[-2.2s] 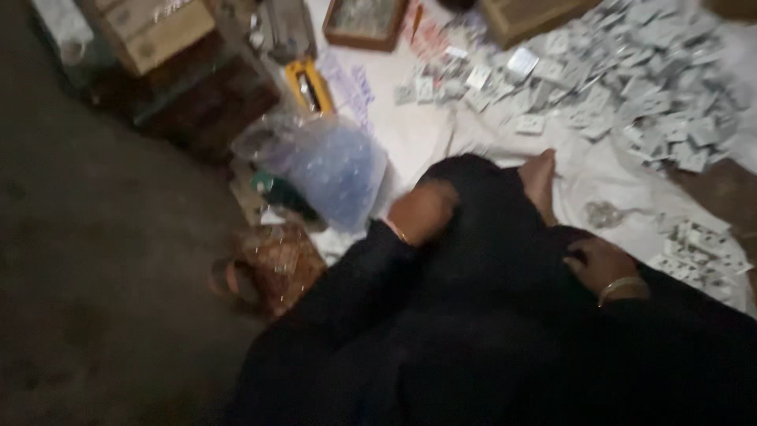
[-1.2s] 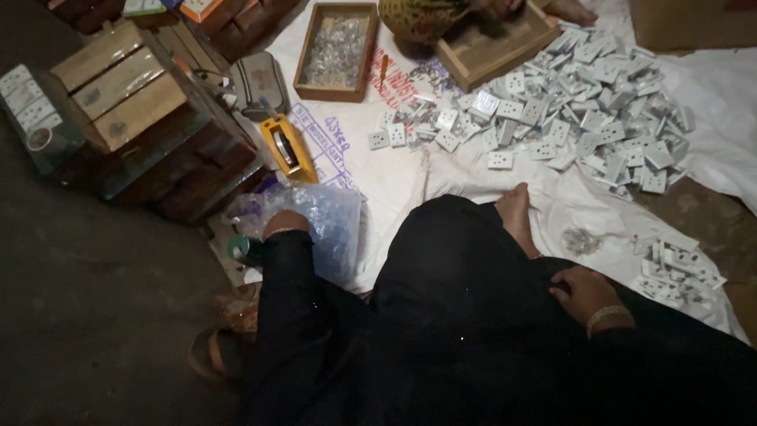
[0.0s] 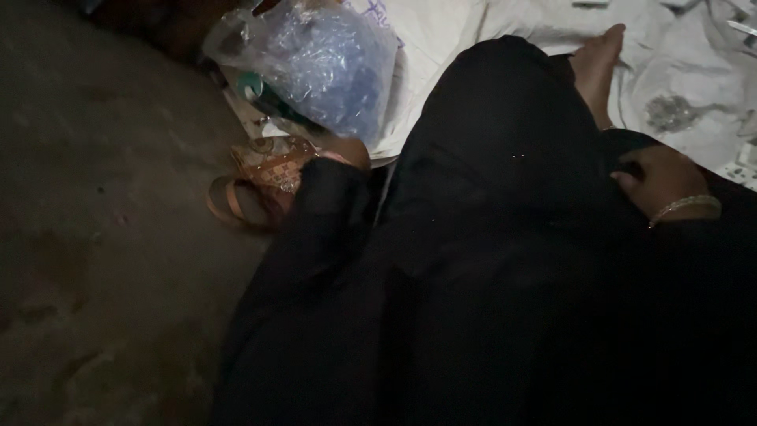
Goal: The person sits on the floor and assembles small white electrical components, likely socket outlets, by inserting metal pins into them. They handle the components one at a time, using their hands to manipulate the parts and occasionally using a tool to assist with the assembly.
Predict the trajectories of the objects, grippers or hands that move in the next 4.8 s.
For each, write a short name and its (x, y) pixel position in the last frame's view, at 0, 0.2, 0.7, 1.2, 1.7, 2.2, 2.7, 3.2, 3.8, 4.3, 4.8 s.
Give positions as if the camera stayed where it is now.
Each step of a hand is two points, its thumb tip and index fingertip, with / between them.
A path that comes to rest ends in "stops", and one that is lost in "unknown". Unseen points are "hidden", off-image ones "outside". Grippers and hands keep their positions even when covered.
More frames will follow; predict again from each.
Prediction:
wooden-handled screwdriver: hidden hidden hidden hidden outside (602, 125) (593, 152) (603, 148) (597, 143) (592, 139) (598, 149)
handful of white socket plates: outside outside outside outside outside outside (736, 148) (749, 151) outside hidden hidden
left hand: (368, 159)/(362, 161) (390, 179)/(384, 181) (384, 180)/(374, 181) (361, 131)/(346, 131) (575, 1)/outside (595, 133)/(592, 132) (586, 152)/(575, 148) (584, 159)/(585, 151) (588, 145)/(583, 142) (582, 141)/(580, 138) (587, 149)/(588, 145)
right hand: (615, 178)/(627, 162) (607, 192)/(617, 173) (589, 234)/(596, 210) (608, 271)/(612, 246) (601, 273)/(606, 251) (703, 213)/(726, 192) (697, 159)/(743, 122) (725, 155)/(743, 126) outside unknown

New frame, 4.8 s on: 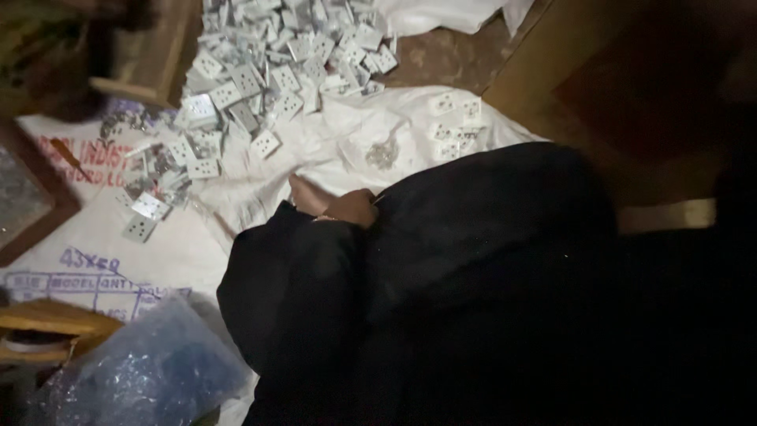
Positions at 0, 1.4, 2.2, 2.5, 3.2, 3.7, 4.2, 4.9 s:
handful of white socket plates: (454, 140) (454, 140) (454, 140) (454, 140) (454, 140) (435, 128) (428, 138) (430, 132)
left hand: (372, 208)/(371, 202) (386, 213)/(380, 206) (297, 85)/(276, 46) (381, 201)/(381, 191) (383, 199)/(381, 192) (378, 203)/(380, 192) (380, 204)/(378, 196) (383, 206)/(378, 200)
right hand: (509, 107)/(481, 51) (456, 158)/(434, 137) (442, 169)/(434, 128) (437, 166)/(437, 125) (448, 155)/(441, 123) (439, 149)/(436, 121) (435, 154)/(427, 127) (432, 149)/(427, 126)

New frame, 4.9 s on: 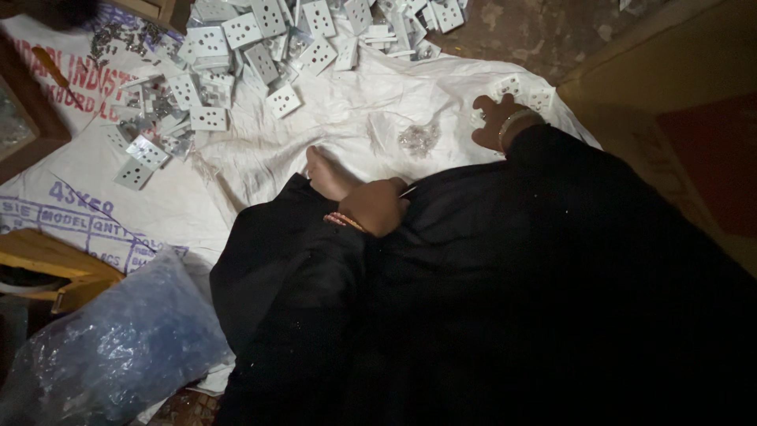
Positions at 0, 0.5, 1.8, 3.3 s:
few white socket plates: (523, 92) (523, 92) (523, 92) (507, 93)
left hand: (407, 203)/(403, 191) (406, 204)/(401, 191) (394, 189)/(387, 172) (403, 215)/(398, 201)
right hand: (477, 136)/(478, 104) (482, 136)/(479, 105) (720, 240)/(742, 119) (524, 94)/(528, 86)

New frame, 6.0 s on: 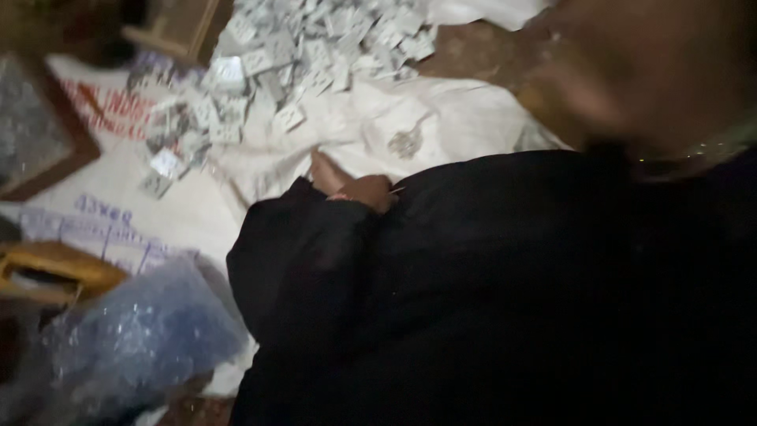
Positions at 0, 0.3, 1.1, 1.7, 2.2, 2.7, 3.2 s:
wooden-handled screwdriver: (395, 191) (405, 153) (460, 90) (447, 103) (442, 106) (447, 112) (456, 125)
left hand: (395, 196)/(386, 191) (409, 158)/(404, 173) (425, 162)/(409, 137) (420, 162)/(428, 147) (421, 131)/(415, 133) unknown
right hand: (505, 94)/(505, 39) (428, 191)/(421, 169) (454, 103)/(454, 113) (447, 114)/(452, 122) (447, 118)/(449, 127) (446, 118)/(454, 133) (450, 130)/(465, 143)

